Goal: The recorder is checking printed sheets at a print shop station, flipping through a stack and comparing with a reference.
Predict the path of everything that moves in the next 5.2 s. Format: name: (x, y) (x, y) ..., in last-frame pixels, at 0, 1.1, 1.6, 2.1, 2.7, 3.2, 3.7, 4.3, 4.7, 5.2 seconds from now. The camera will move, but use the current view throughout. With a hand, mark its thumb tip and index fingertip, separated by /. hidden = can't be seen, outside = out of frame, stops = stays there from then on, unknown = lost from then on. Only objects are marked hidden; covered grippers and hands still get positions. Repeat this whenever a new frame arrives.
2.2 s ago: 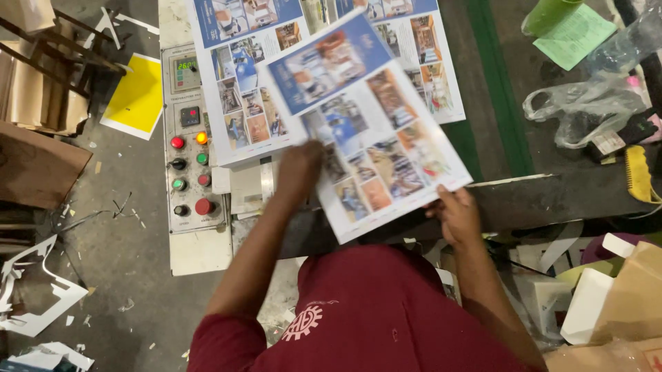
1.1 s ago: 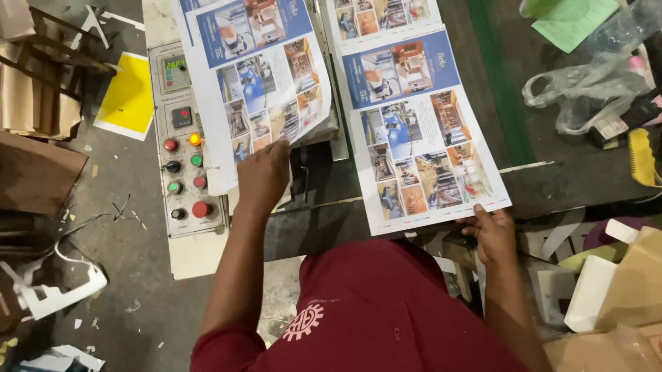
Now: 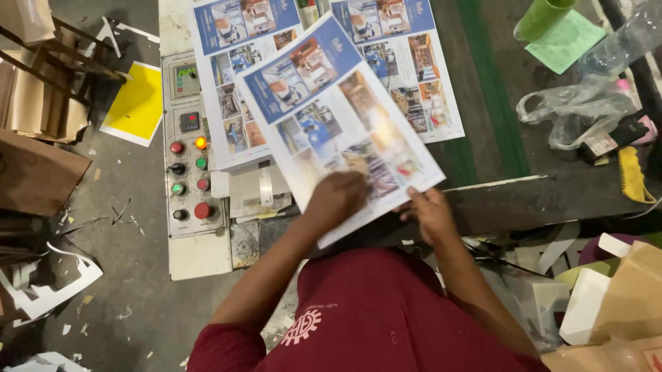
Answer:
printed brochure sheet: (339, 129) (428, 139) (417, 123) (407, 89) (385, 36) (385, 36) (385, 36) (385, 36) outside outside
printed brochure sheet: (243, 62) (270, 82) (272, 96) (276, 96) (329, 123) (423, 145) (419, 136) (403, 98) outside outside
printed brochure sheet: hidden hidden hidden (244, 41) (244, 41) (244, 41) (260, 69) (270, 34) outside hidden
left hand: (364, 196)/(364, 189) (287, 143)/(288, 143) (290, 158)/(290, 151) (290, 159)/(290, 152) (368, 200)/(366, 191) (287, 154)/(279, 133) (262, 130)/(262, 134) (272, 151)/(275, 149) (283, 160)/(281, 142) unknown
right hand: (411, 190)/(404, 188) (477, 217)/(473, 212) (460, 192)/(456, 186) (452, 158)/(448, 156) (403, 189)/(398, 185) (485, 212)/(481, 205) (475, 214)/(473, 207) (451, 177)/(447, 175) outside outside

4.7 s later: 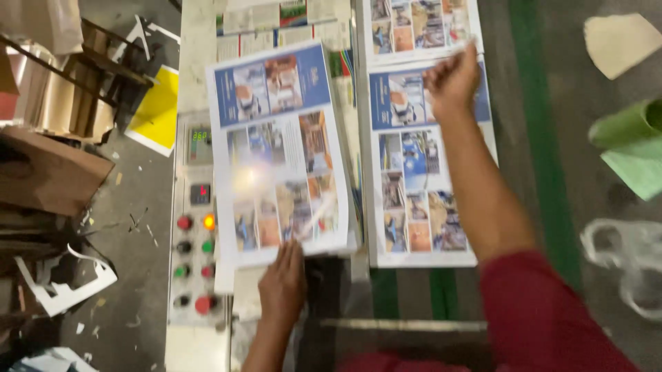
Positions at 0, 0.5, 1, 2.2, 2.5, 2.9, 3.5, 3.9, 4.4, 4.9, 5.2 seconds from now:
printed brochure sheet: (422, 26) outside hidden hidden hidden hidden hidden hidden hidden hidden hidden
printed brochure sheet: (279, 155) hidden hidden outside (435, 300) (412, 232) (371, 345) (371, 345) (371, 345) (371, 345) hidden
printed brochure sheet: hidden hidden hidden outside outside (217, 341) outside outside (409, 362) (404, 285) (404, 285)
printed brochure sheet: hidden hidden hidden hidden hidden hidden (189, 254) (189, 254) (235, 252) outside outside
right hand: (472, 46)/(457, 68) outside outside (385, 304)/(379, 287) (466, 304)/(463, 293) (446, 241)/(442, 234) (372, 310)/(367, 287) (462, 328)/(462, 312) (460, 311)/(458, 299) (449, 306)/(447, 290) (395, 325)/(390, 309)

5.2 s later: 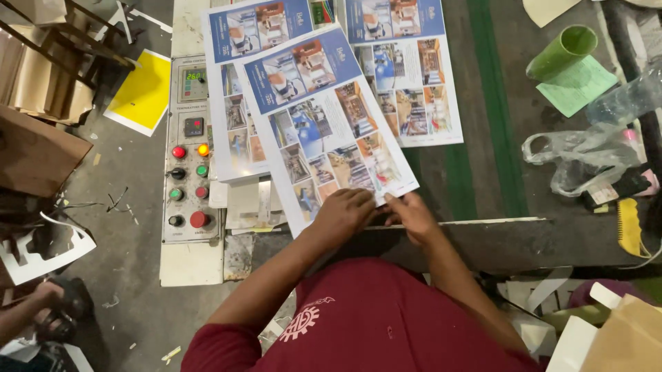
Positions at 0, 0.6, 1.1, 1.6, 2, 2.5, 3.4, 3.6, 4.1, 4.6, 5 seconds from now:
printed brochure sheet: (326, 126) (424, 153) (435, 155) (425, 130) (417, 46) (417, 46) (417, 46) (417, 46) (417, 46) (417, 46) hidden
printed brochure sheet: (240, 88) (240, 88) (286, 82) (293, 107) (325, 125) (383, 140) (433, 160) (426, 152) (405, 50) stops
printed brochure sheet: hidden hidden hidden hidden (276, 76) (276, 76) (303, 94) (302, 112) (296, 120) (337, 153) (415, 159)
left hand: (367, 212)/(368, 201) (293, 167)/(287, 148) (287, 150)/(290, 148) (308, 174)/(310, 169) (355, 201)/(356, 190) (317, 174)/(316, 166) (298, 159)/(302, 160) (308, 171)/(309, 168) (316, 180)/(315, 170) (359, 204)/(358, 197) (303, 170)/(297, 142)
right hand: (390, 198)/(385, 193) (479, 227)/(475, 222) (477, 239)/(474, 233) (455, 202)/(453, 197) (416, 210)/(413, 200) (442, 212)/(437, 207) (477, 240)/(473, 236) (465, 233)/(461, 229) (453, 211)/(452, 203) (415, 205)/(409, 203) (470, 225)/(467, 221)

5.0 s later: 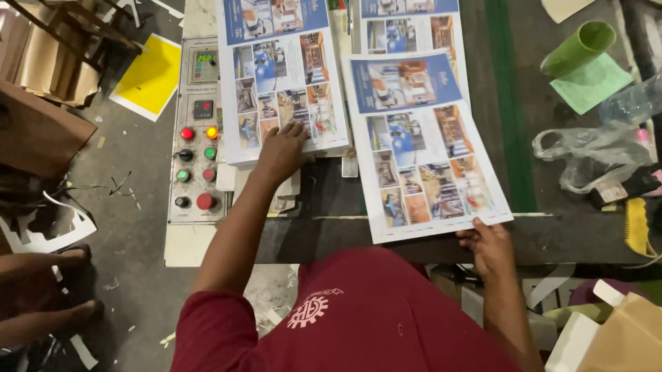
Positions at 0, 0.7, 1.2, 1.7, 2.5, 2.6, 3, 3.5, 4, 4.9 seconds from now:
printed brochure sheet: (426, 147) (451, 151) (439, 127) (421, 28) (421, 28) (421, 28) (421, 28) (421, 28) hidden hidden
printed brochure sheet: (284, 67) (289, 66) (298, 79) (327, 123) (430, 150) (437, 155) (443, 146) (431, 127) (428, 39) (428, 39)
printed brochure sheet: hidden hidden hidden (248, 28) (276, 70) (279, 63) (298, 70) (303, 88) (350, 109) (449, 153)
printed brochure sheet: hidden hidden hidden hidden hidden hidden hidden hidden (267, 35) (291, 64)
left hand: (311, 160)/(305, 131) (292, 140)/(290, 129) (305, 142)/(307, 140) (374, 207)/(373, 197) (303, 149)/(299, 134) (293, 135)/(294, 132) (302, 137)/(304, 141) (321, 158)/(319, 155) (375, 193)/(375, 181) (305, 140)/(302, 132)
right hand: (476, 220)/(473, 216) (484, 239)/(481, 233) (461, 208)/(459, 202) (418, 203)/(414, 195) (480, 225)/(476, 221) (482, 234)/(478, 228) (479, 235)/(474, 231) (455, 212)/(453, 206) (426, 202)/(421, 194) (486, 233)/(482, 228)

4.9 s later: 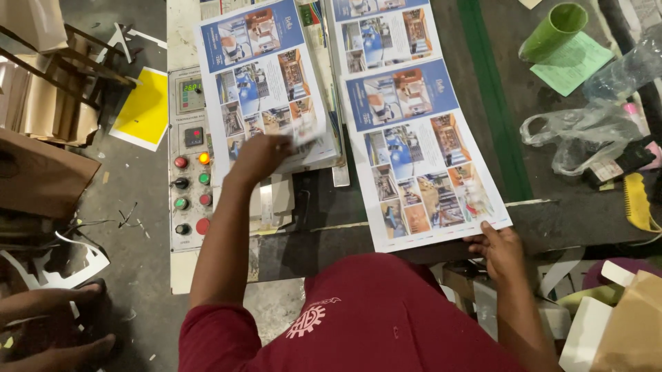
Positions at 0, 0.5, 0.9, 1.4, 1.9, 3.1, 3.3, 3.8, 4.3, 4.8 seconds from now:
printed brochure sheet: (424, 153) (420, 148) (411, 139) (392, 53) (392, 53) (392, 53) (392, 53) (392, 53) hidden hidden
printed brochure sheet: (264, 83) (275, 102) (273, 108) (297, 120) (363, 137) (421, 154) (411, 138) (384, 51) stops
printed brochure sheet: hidden hidden hidden (237, 75) (237, 75) (280, 114) (276, 119) (276, 148) (362, 143) (428, 154)
printed brochure sheet: hidden hidden hidden hidden hidden hidden hidden (176, 102) (176, 102) (254, 106)
left hand: (291, 152)/(287, 145) (304, 166)/(304, 163) (307, 171)/(306, 163) (341, 187)/(338, 176) (337, 171)/(336, 165) (310, 171)/(309, 173) (309, 169)/(311, 169) (356, 195)/(355, 184) (316, 166)/(314, 158) (290, 155)/(286, 145)
right hand: (484, 223)/(479, 218) (479, 227)/(475, 221) (467, 217)/(462, 211) (439, 205)/(439, 193) (438, 196)/(432, 192) (476, 226)/(470, 223) (463, 211)/(457, 207) (432, 200)/(430, 190) (445, 196)/(439, 191) (494, 224)/(489, 219)

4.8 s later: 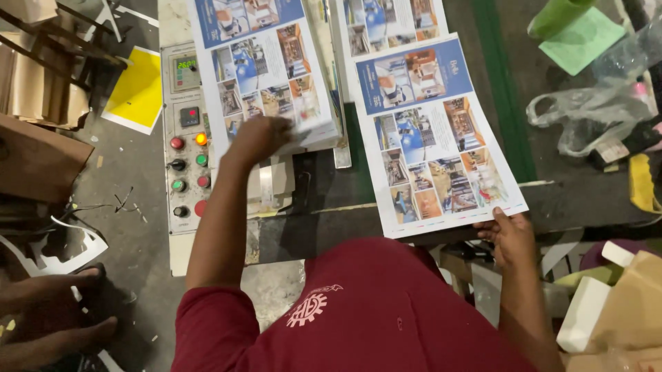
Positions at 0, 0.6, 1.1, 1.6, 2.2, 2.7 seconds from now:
printed brochure sheet: (434, 134) (430, 134) (410, 100) (325, 36) stops
printed brochure sheet: (264, 64) (325, 61) (300, 115) (285, 147) (386, 140) (397, 136)
left hand: (291, 137)/(287, 126) (306, 144)/(306, 141) (311, 150)/(310, 140) (338, 189)/(337, 175) (176, 192)/(165, 191) (183, 197)/(172, 194)
right hand: (496, 209)/(491, 203) (485, 214)/(480, 208) (468, 180)/(470, 172) (404, 181)/(398, 179) (472, 208)/(470, 200) (474, 215)/(474, 206)

